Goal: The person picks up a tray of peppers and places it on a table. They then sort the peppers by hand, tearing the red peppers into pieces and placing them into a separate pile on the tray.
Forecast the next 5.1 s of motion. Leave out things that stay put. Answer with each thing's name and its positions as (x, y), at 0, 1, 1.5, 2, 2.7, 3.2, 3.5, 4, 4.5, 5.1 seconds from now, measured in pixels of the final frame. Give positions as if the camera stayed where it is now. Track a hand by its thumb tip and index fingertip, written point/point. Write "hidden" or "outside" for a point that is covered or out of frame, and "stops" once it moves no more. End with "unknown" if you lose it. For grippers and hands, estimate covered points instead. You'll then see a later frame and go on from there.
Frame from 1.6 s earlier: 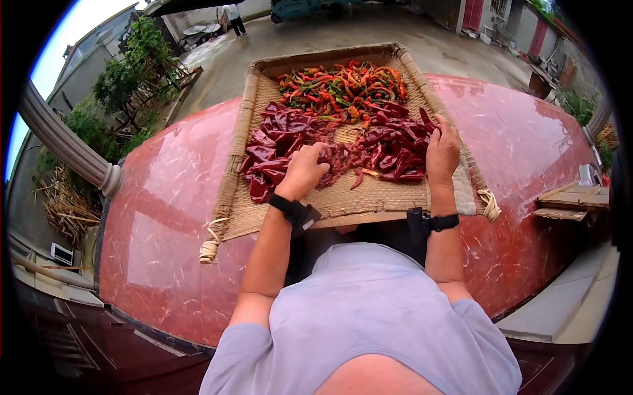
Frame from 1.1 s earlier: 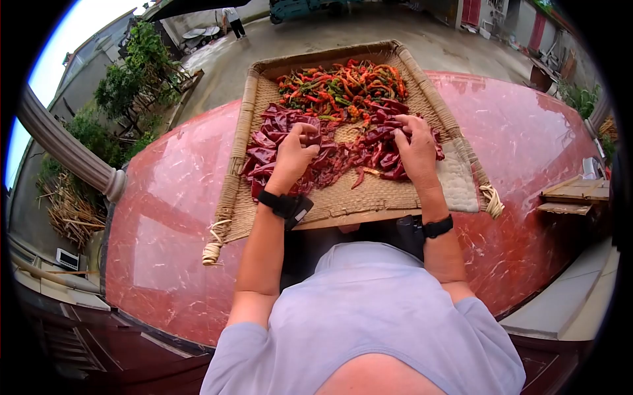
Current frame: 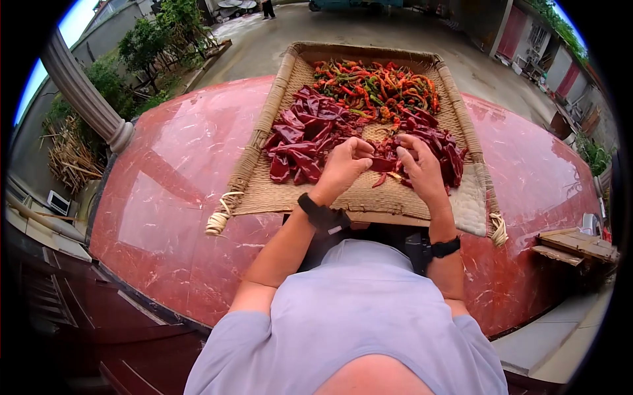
dark red dried pepper: (384, 163) (447, 138) hidden hidden hidden hidden hidden hidden hidden hidden
dark red dried pepper: hidden hidden (373, 140) (449, 142) hidden hidden hidden hidden hidden hidden
dark red dried pepper: hidden hidden hidden hidden (362, 144) (437, 138) hidden hidden hidden hidden
left hand: (370, 161)/(370, 150) (303, 136)/(301, 124) (351, 143)/(347, 132) (302, 162)/(303, 156) (340, 154)/(341, 144) (307, 145)/(299, 123) (318, 132)/(303, 111) (307, 117)/(304, 113) (344, 150)/(351, 145) (364, 132)/(358, 111)
right hand: (400, 150)/(401, 139) (446, 138)/(452, 126) (388, 148)/(388, 133) (451, 153)/(459, 143) (381, 143)/(377, 133) (436, 141)/(447, 130) (424, 138)/(431, 124) (395, 140)/(399, 128) (358, 121)/(356, 118) (420, 128)/(433, 118)

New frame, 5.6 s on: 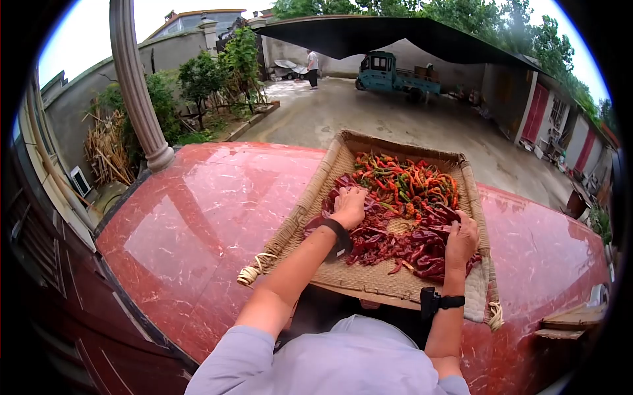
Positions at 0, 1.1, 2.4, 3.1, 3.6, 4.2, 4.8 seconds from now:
dark red dried pepper: hidden (393, 229) (452, 225) hidden hidden hidden hidden
dark red dried pepper: hidden hidden hidden (406, 233) (457, 238) hidden hidden
left hand: (359, 207)/(365, 197) (380, 226)/(389, 219) (347, 214)/(347, 205) (398, 231)/(399, 219) (353, 206)/(365, 188) (353, 201)/(360, 192) (358, 217)/(360, 198)
right hand: (455, 223)/(461, 211) (405, 224)/(397, 219) (452, 230)/(457, 220) (418, 227)/(417, 221) (453, 240)/(460, 232) (446, 241)/(449, 233) (446, 241)/(447, 235)

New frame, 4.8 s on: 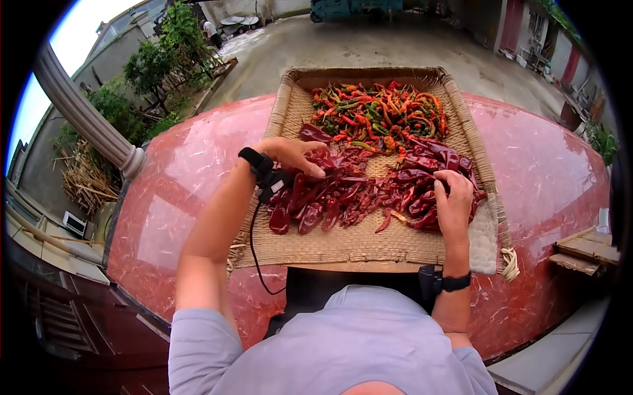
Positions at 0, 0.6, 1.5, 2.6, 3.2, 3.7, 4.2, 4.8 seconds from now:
dark red dried pepper: hidden hidden (354, 187) (367, 199) (463, 176) hidden hidden hidden
dark red dried pepper: hidden hidden hidden hidden hidden (382, 193) (459, 167) hidden
left hand: (321, 176)/(322, 147) (308, 138)/(313, 129) (350, 196)/(348, 172) (351, 194)/(349, 195) (314, 183)/(311, 170) (369, 195)/(371, 183) (320, 164)/(321, 150) (311, 147)/(312, 142)
right hand: (439, 184)/(439, 176) (438, 184)/(439, 177) (426, 180)/(423, 169) (375, 212)/(376, 194) (467, 184)/(475, 176) (382, 201)/(378, 181) (454, 179)/(470, 163) (431, 177)/(436, 162)

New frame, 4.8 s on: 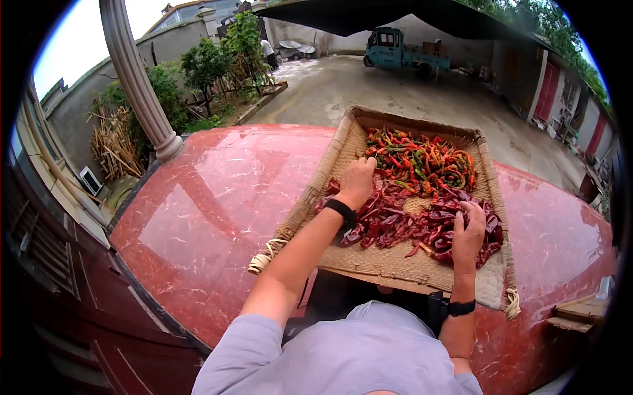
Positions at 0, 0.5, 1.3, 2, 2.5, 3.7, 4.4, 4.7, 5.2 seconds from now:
dark red dried pepper: hidden (411, 235) (418, 224) (474, 217) hidden hidden hidden hidden hidden
dark red dried pepper: hidden hidden hidden hidden hidden (409, 227) (464, 223) hidden hidden
left hand: (369, 173)/(370, 169) (412, 216)/(417, 201) (404, 220)/(406, 212) (347, 223)/(342, 205) (357, 206)/(355, 197) (397, 228)/(398, 220) (388, 225)/(388, 210) (387, 211)/(383, 205) (408, 238)/(411, 229)
right hand: (461, 213)/(466, 202) (428, 216)/(428, 207) (421, 229)/(426, 213) (470, 222)/(484, 214) (438, 220)/(441, 211) (410, 233)/(408, 219) (457, 227)/(466, 216) (450, 226)/(456, 215) (430, 222)/(427, 218)

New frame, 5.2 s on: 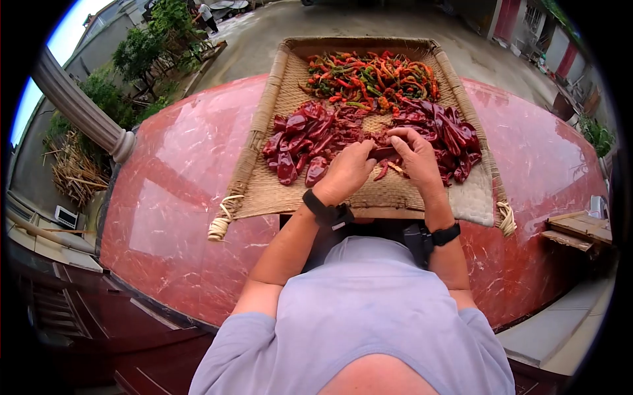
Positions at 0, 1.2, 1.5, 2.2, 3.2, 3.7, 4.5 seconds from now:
dark red dried pepper: hidden hidden hidden (368, 147) (361, 137) (398, 127) (437, 140)
left hand: (372, 160)/(373, 149) (355, 177)/(351, 159) (339, 158)/(333, 142) (364, 168)/(365, 157) (349, 151)/(350, 144) (304, 147)/(300, 138) (286, 136)/(285, 135)
right hand: (393, 137)/(388, 134) (375, 169)/(368, 142) (407, 140)/(405, 126) (379, 151)/(374, 135) (384, 146)/(380, 127) (407, 133)/(402, 119) (450, 136)/(452, 125)

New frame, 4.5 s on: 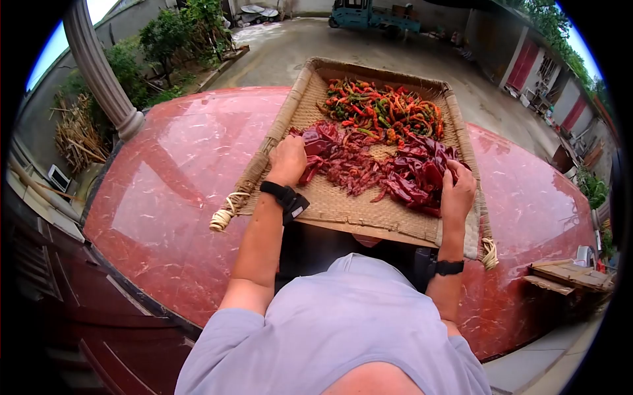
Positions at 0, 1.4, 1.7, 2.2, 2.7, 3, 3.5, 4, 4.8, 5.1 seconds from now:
broad dark red dried pepper: hidden hidden (331, 162) (354, 174) (366, 176) (364, 184) (375, 189) (375, 183) hidden hidden
left hand: (300, 147)/(299, 146) (293, 171)/(294, 158) (322, 168)/(316, 153) (363, 178)/(353, 166) (370, 182)/(365, 169) (367, 174)/(370, 174) (380, 185)/(382, 183) (377, 181)/(379, 171) (326, 144)/(324, 140) (312, 145)/(315, 141)
right hand: (447, 172)/(451, 162) (428, 160)/(428, 151) (356, 170)/(362, 153) (417, 153)/(442, 132) (391, 170)/(398, 147) (397, 167)/(397, 157) (445, 172)/(453, 160) (441, 174)/(451, 162) (443, 169)/(450, 162) (445, 164)/(454, 156)

